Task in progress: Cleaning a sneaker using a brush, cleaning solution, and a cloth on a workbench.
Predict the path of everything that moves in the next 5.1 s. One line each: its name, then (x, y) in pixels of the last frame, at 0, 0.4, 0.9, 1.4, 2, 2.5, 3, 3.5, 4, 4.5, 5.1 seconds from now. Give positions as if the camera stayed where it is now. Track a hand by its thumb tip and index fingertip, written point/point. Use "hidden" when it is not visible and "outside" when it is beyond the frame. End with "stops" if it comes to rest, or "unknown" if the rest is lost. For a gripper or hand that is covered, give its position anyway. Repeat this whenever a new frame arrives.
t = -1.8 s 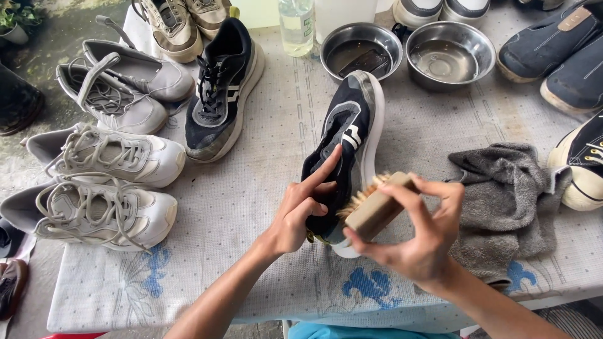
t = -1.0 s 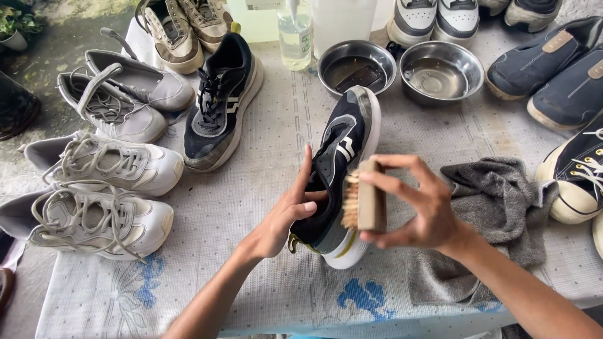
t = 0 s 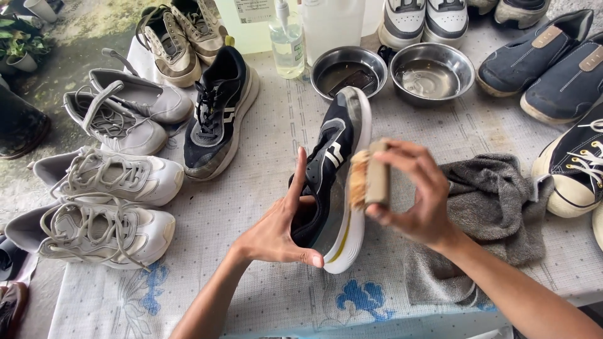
black sneaker with white sole: (334, 177) (334, 178) (335, 193) (335, 195) (334, 197) (334, 197) (333, 197) (336, 196) (331, 195) (331, 195) (325, 192)
wooden scrub brush: (371, 180) (401, 165) (404, 166) (371, 178) (361, 184) (366, 178) (379, 166) (359, 188) (363, 178) (367, 175) (354, 185)
left hand: (323, 260)/(299, 148) (315, 270)/(302, 152) (311, 284)/(316, 163) (318, 283)/(322, 163) (319, 283)/(323, 162) (324, 284)/(323, 162) (323, 282)/(321, 164) (323, 274)/(327, 163) (312, 220)/(324, 178) (325, 211)/(317, 172) (321, 182)/(321, 148)
right hand: (373, 207)/(382, 156) (433, 163)/(393, 148) (429, 180)/(405, 146) (360, 211)/(382, 162) (351, 222)/(375, 168) (355, 215)/(377, 162) (363, 204)/(388, 151) (353, 226)/(369, 168) (354, 216)/(370, 165) (353, 213)/(370, 164) (348, 223)/(359, 172)

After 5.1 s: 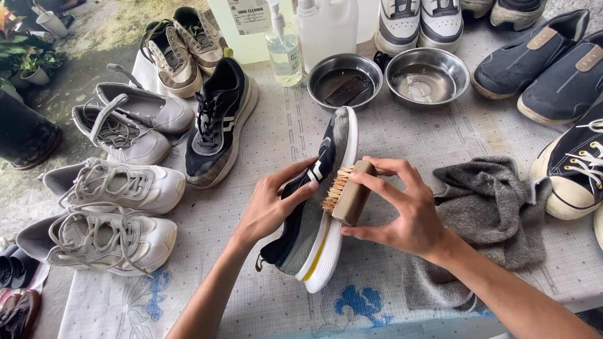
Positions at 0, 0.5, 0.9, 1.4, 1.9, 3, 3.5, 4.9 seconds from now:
black sneaker with white sole: (320, 200) (321, 201) (322, 201) (324, 202) (325, 203) (326, 203) (328, 204) (332, 207)
wooden scrub brush: (349, 192) (350, 186) (351, 186) (356, 186) (357, 187) (355, 185) (360, 170) (365, 180)
left hand: (315, 190)/(316, 156) (316, 182)/(326, 183) (320, 179)/(322, 171) (317, 176)/(322, 176) (325, 177)/(319, 149) (323, 176)/(336, 165) (321, 175)/(337, 159) (326, 178)/(340, 157)
right hand: (343, 229)/(353, 180) (343, 223)/(353, 173) (345, 225)/(354, 171) (353, 221)/(359, 170) (352, 222)/(359, 173) (350, 223)/(358, 173) (351, 212)/(358, 160) (362, 213)/(366, 164)

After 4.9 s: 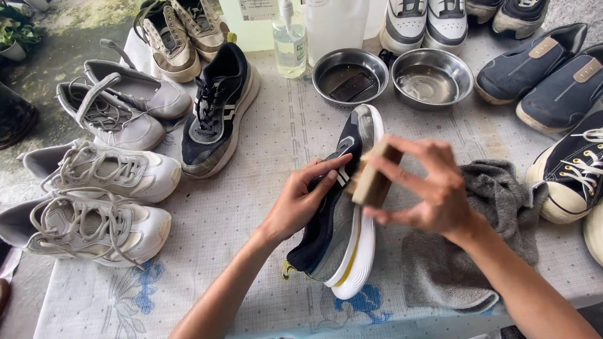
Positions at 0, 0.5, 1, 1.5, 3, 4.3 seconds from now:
black sneaker with white sole: (341, 202) (341, 202) (339, 201) (339, 204) (342, 202) (330, 222)
wooden scrub brush: (374, 175) (386, 146) (373, 161) (368, 169) (390, 111) (388, 162)
left hand: (336, 171)/(352, 151) (336, 174)/(349, 152) (331, 171)/(328, 136) (330, 172)/(329, 135) (331, 173)/(330, 135) (349, 191)/(358, 150)
right hand: (368, 209)/(376, 159) (373, 188)/(391, 135) (362, 190)/(388, 140) (356, 206)/(372, 153) (377, 146)/(384, 97) (385, 196)/(385, 145)

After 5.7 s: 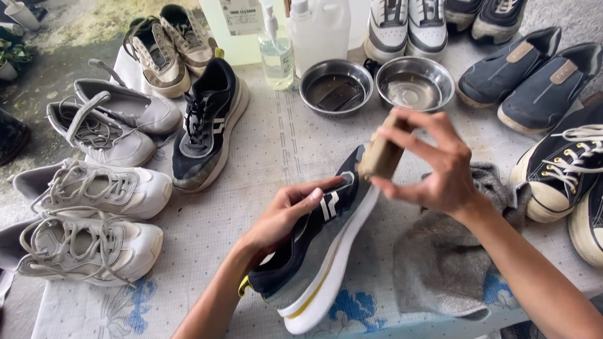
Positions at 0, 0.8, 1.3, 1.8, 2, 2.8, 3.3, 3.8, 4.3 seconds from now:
black sneaker with white sole: (318, 235) (329, 236) stops
wooden scrub brush: (382, 151) (395, 142) (389, 155) (380, 139) (373, 140) (380, 142) (382, 135) (390, 134) (388, 138)
left hand: (323, 190)/(339, 175) (338, 202)/(355, 185) (340, 201)/(356, 185) (340, 202)/(356, 186) (340, 203)/(357, 187) (343, 203)/(357, 185) (343, 202)/(357, 184) (340, 200)/(356, 181) (338, 199)/(355, 181)
right hand: (375, 195)/(381, 141) (388, 181)/(392, 131) (393, 181)/(381, 144) (380, 160)/(368, 122) (375, 164)/(362, 129) (380, 142)/(366, 123) (379, 131)/(370, 124) (393, 132)/(372, 121) (393, 154)/(376, 124)

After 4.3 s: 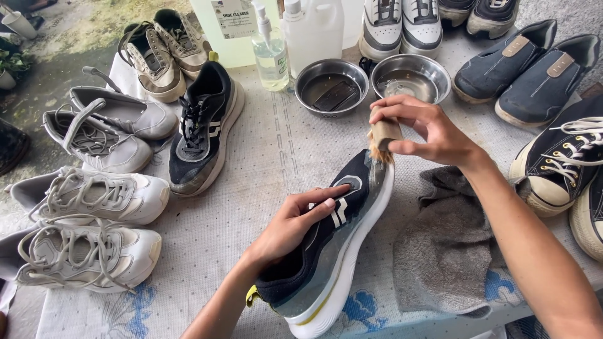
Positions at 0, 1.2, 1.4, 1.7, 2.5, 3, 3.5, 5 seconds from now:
black sneaker with white sole: (328, 239) (321, 239) (319, 241) (317, 239) (322, 234) (318, 219) stops
wooden scrub brush: (383, 138) (379, 161) (376, 167) (371, 187) (365, 213) (360, 184) (357, 174) (338, 223)
left hand: (335, 201)/(351, 182) (330, 199)/(346, 182) (330, 200)/(346, 182) (326, 199)/(342, 181) (328, 191)/(342, 174) (305, 181)/(319, 163) (309, 181)/(323, 164) (309, 181)/(324, 165)
right hand: (389, 154)/(371, 125) (377, 190)/(374, 142) (374, 199)/(376, 153) (369, 221)/(374, 169) (356, 244)/(372, 194) (350, 225)/(362, 176) (345, 219)/(359, 168) (339, 267)/(343, 204)

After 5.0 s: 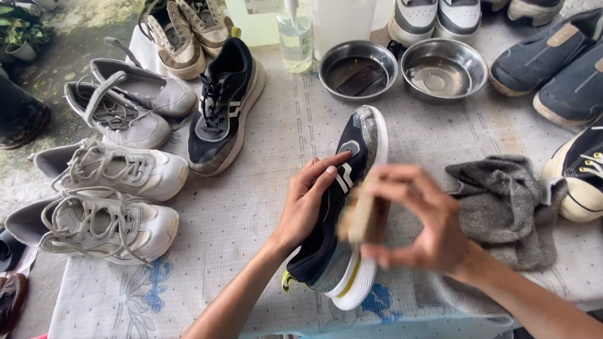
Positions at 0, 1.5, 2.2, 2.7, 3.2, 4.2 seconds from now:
black sneaker with white sole: (341, 205) (351, 203) stops
wooden scrub brush: (364, 213) (371, 242) (380, 250) (342, 297) (384, 253) (393, 245)
right hand: (362, 257)/(370, 193) (348, 291)/(376, 233) (347, 294)/(379, 246) (325, 328)/(352, 283) (343, 296)/(384, 252) (356, 289)/(392, 246)

